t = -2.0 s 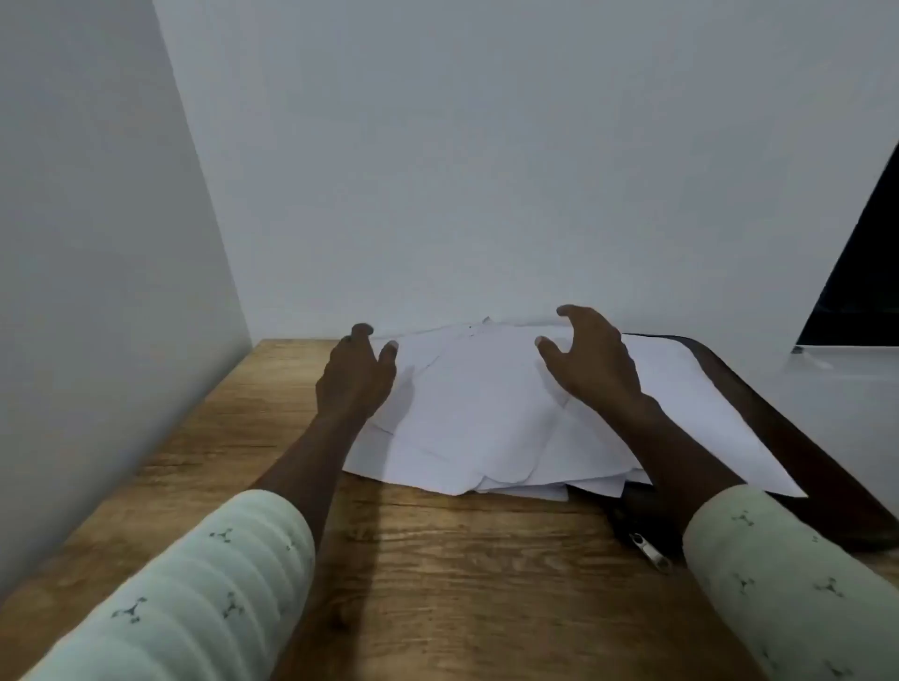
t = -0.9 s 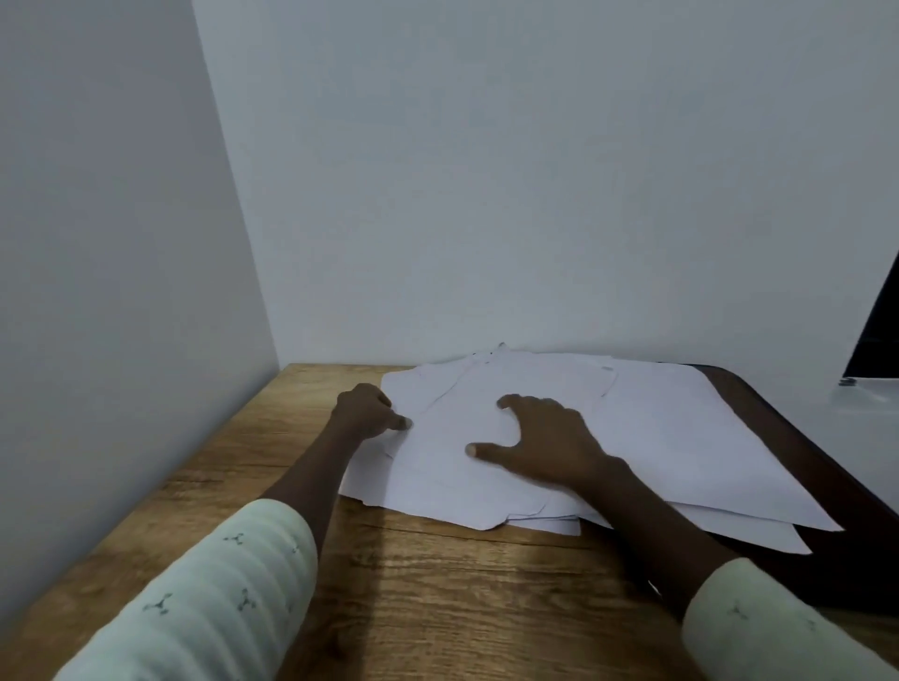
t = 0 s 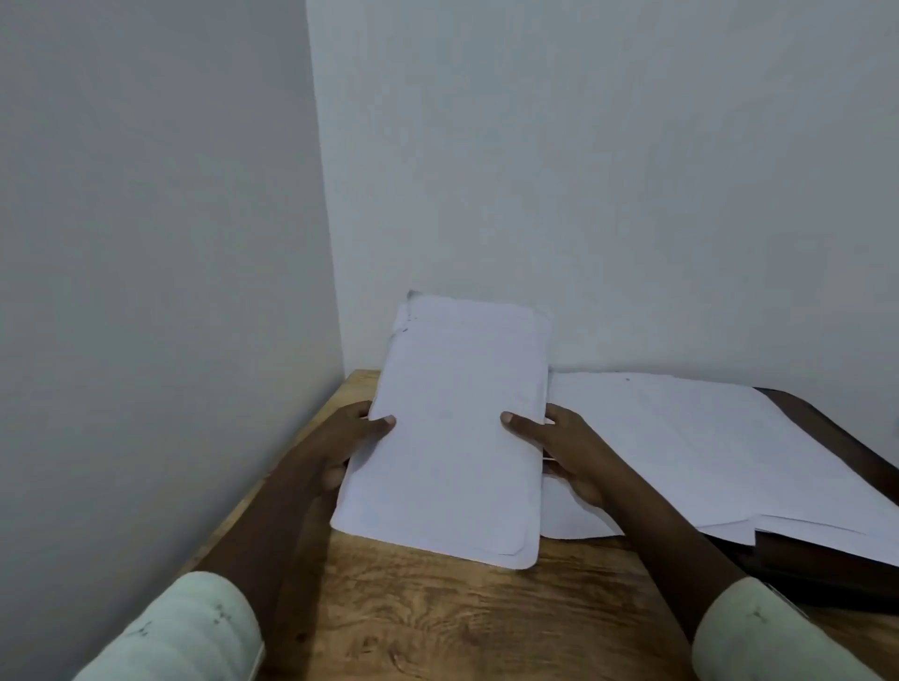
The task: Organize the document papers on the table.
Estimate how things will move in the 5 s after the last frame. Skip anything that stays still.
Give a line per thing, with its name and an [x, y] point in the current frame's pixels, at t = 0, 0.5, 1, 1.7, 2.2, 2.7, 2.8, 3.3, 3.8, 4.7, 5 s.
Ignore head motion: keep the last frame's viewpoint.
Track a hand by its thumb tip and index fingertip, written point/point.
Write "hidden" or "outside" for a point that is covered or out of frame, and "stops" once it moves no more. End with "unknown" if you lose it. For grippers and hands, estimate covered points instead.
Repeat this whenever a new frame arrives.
stack of printed white papers: [452, 428] [483, 429] [468, 269] [452, 442] [444, 360] [469, 347] [468, 349] [429, 308] [516, 390] [393, 468] [396, 466]
left hand: [401, 419]/[401, 419] [434, 398]/[431, 410] [383, 313]/[429, 335] [390, 464]/[406, 440] [426, 438]/[437, 399] [434, 365]/[433, 344] [442, 384]/[437, 356] [428, 362]/[427, 331] [400, 329]/[339, 294] [361, 448]/[350, 437] [357, 448]/[355, 439]
right hand: [504, 413]/[506, 411] [531, 411]/[529, 398] [556, 326]/[521, 304] [542, 427]/[530, 417] [532, 392]/[526, 375] [529, 377]/[539, 352] [526, 372]/[532, 349] [518, 383]/[513, 375] [606, 372]/[603, 367] [599, 429]/[655, 398] [600, 450]/[650, 405]

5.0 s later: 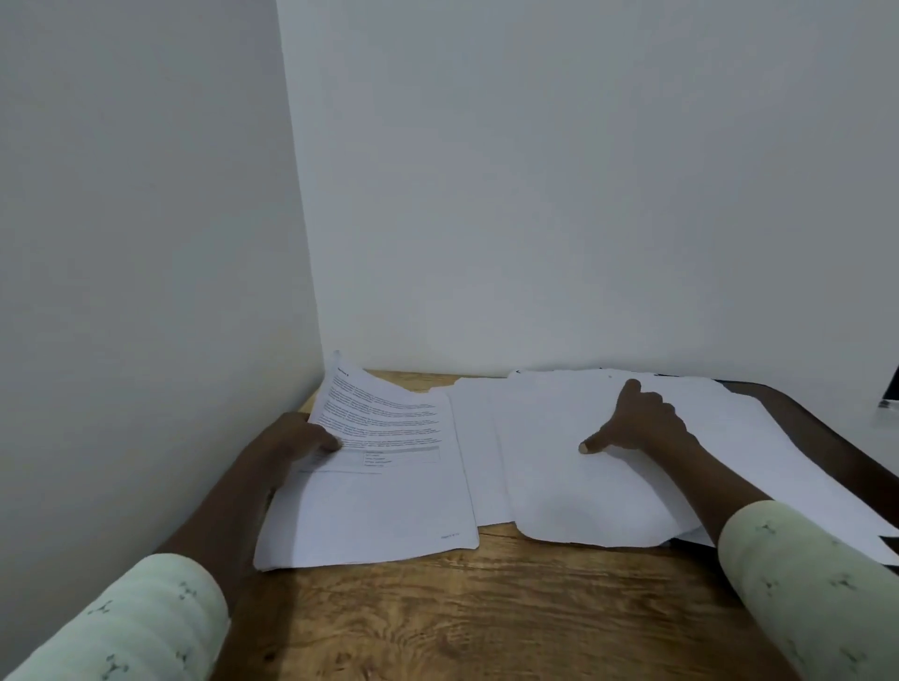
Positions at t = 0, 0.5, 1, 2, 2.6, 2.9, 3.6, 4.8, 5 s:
stack of printed white papers: [377, 470] [424, 451] [437, 427] [383, 335] [347, 345] [343, 338] [399, 465] [393, 456] [385, 458]
printed white sheet: [597, 461] [544, 360] [444, 441] hidden hidden hidden hidden hidden hidden
bunch of printed sheets: hidden hidden hidden [511, 450] [519, 447] [525, 344] [509, 383] [495, 416] [490, 424]
left hand: [336, 452]/[335, 443] [387, 449]/[401, 413] [397, 399]/[412, 386] [337, 336]/[332, 324] [310, 340]/[304, 329] [302, 338]/[293, 323] [361, 449]/[370, 442] [390, 446]/[392, 420] [370, 447]/[377, 419]
right hand: [584, 449]/[633, 402] [516, 370]/[508, 345] [363, 459]/[381, 410] [518, 508]/[495, 428] [549, 484]/[505, 446] [569, 367]/[569, 343] [550, 418]/[542, 410] [491, 480]/[495, 452] [529, 421]/[537, 421]

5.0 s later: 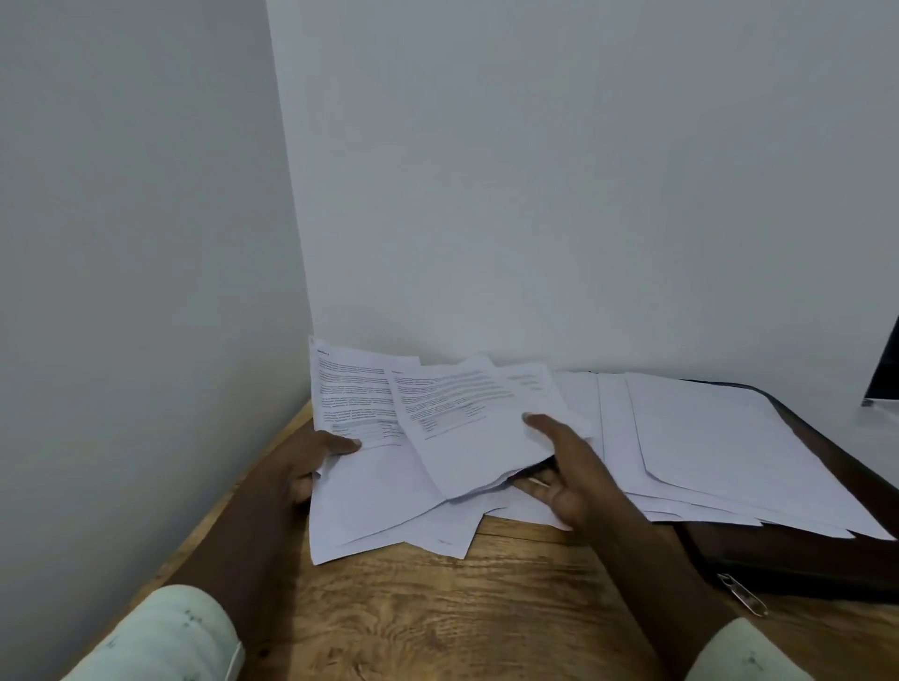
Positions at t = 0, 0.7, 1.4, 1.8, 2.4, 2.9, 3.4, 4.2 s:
stack of printed white papers: [377, 461] [391, 452] [417, 392] [409, 317] [422, 352] [429, 373] [346, 420] [333, 434]
bunch of printed sheets: [478, 425] [468, 441] hidden hidden hidden hidden hidden hidden
left hand: [362, 450]/[369, 423] [346, 466]/[363, 421] [346, 397]/[373, 372] [346, 306]/[346, 289] [387, 370]/[376, 342] [372, 350]/[373, 323] [300, 423]/[308, 401] [285, 436]/[291, 418]
right hand: [515, 421]/[524, 422] [521, 459]/[538, 446] [480, 384]/[476, 354] [469, 324]/[466, 300] [463, 363]/[466, 332] [476, 343]/[479, 318] [502, 419]/[527, 391] [487, 451]/[460, 450]

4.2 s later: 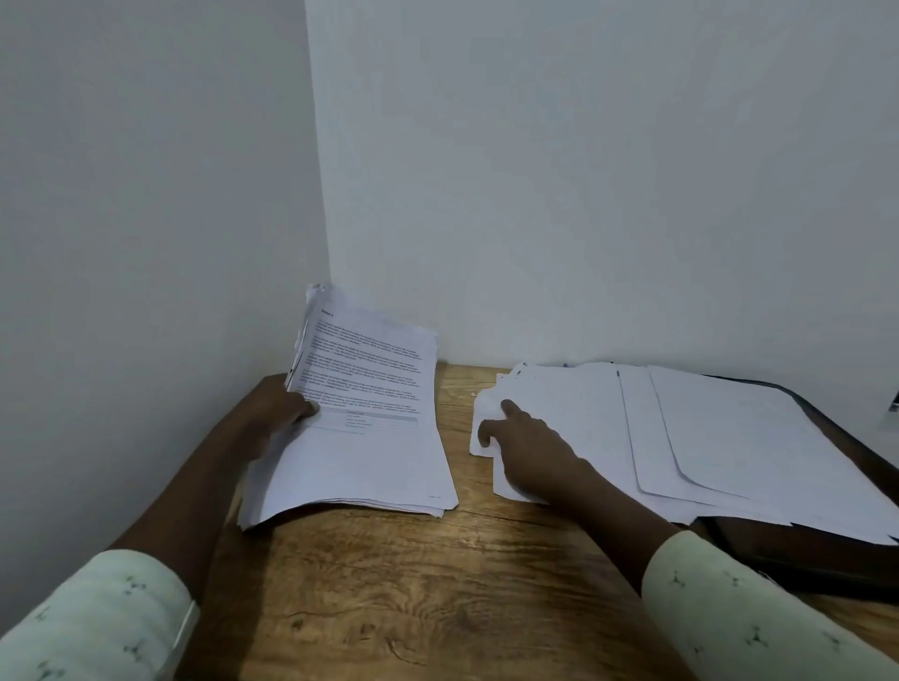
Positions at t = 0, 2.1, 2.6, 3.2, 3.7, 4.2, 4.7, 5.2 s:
stack of printed white papers: [358, 414] hidden hidden hidden [432, 473] [408, 449] [439, 428] [449, 257]
printed white sheet: hidden [370, 543] [377, 537] [388, 609] [474, 334] [449, 436] [459, 438] hidden
right hand: [514, 438]/[485, 436] [341, 507]/[367, 432] [247, 596]/[308, 481] [290, 456]/[324, 493] [535, 238]/[557, 238] [409, 354]/[411, 352] [481, 363]/[523, 343] [503, 259]/[504, 242]

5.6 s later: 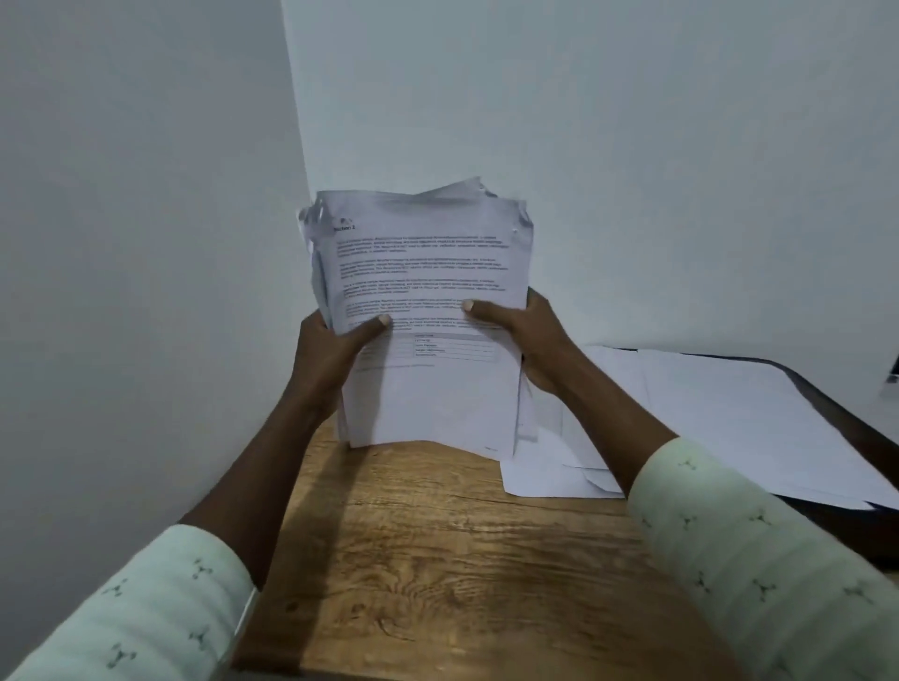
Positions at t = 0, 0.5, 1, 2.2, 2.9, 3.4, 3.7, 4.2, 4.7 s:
stack of printed white papers: [424, 320] [399, 365] [429, 431] [426, 430] [394, 428] [431, 419] [392, 376] [356, 448] [361, 448]
bunch of printed sheets: [730, 421] [730, 421] [715, 426] [688, 399] [456, 368] [417, 407] hidden hidden hidden
left hand: [392, 317]/[377, 294] [375, 371]/[374, 361] [385, 436]/[390, 421] [384, 432]/[392, 412] [377, 398]/[399, 388] [358, 358]/[401, 370] [350, 370]/[347, 347] [302, 436]/[310, 419] [312, 430]/[320, 414]
right hand: [459, 311]/[465, 288] [609, 388]/[682, 365] [565, 399]/[653, 379] [638, 369]/[642, 364] [518, 355]/[504, 331] [468, 389]/[487, 372] [494, 355]/[510, 350] [477, 444]/[543, 395] [537, 420]/[542, 404]

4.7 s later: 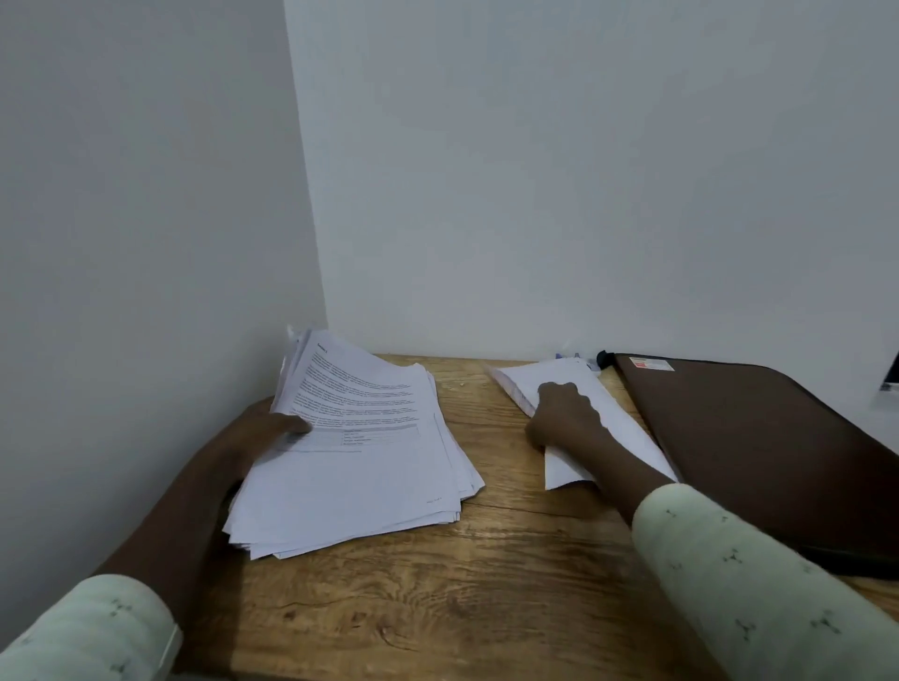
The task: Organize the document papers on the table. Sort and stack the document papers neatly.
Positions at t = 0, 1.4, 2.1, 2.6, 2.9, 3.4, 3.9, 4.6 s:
stack of printed white papers: [358, 449] [486, 391] [506, 337] [508, 357] [509, 400] [502, 480] [503, 491] [453, 501]
printed white sheet: [583, 421] [515, 370] [543, 341] [529, 347] [532, 394] [510, 476] [508, 481] [575, 467]
left hand: [309, 430]/[317, 414] [444, 354]/[437, 328] [463, 318]/[446, 288] [485, 347]/[480, 327] [455, 341]/[462, 324] [415, 400]/[396, 374] [417, 405]/[413, 378] [422, 399]/[408, 384]
right hand: [536, 423]/[541, 407] [537, 334]/[538, 318] [560, 292]/[552, 270] [534, 324]/[533, 313] [552, 327]/[546, 315] [564, 417]/[572, 404] [544, 399]/[549, 397] [608, 379]/[609, 385]

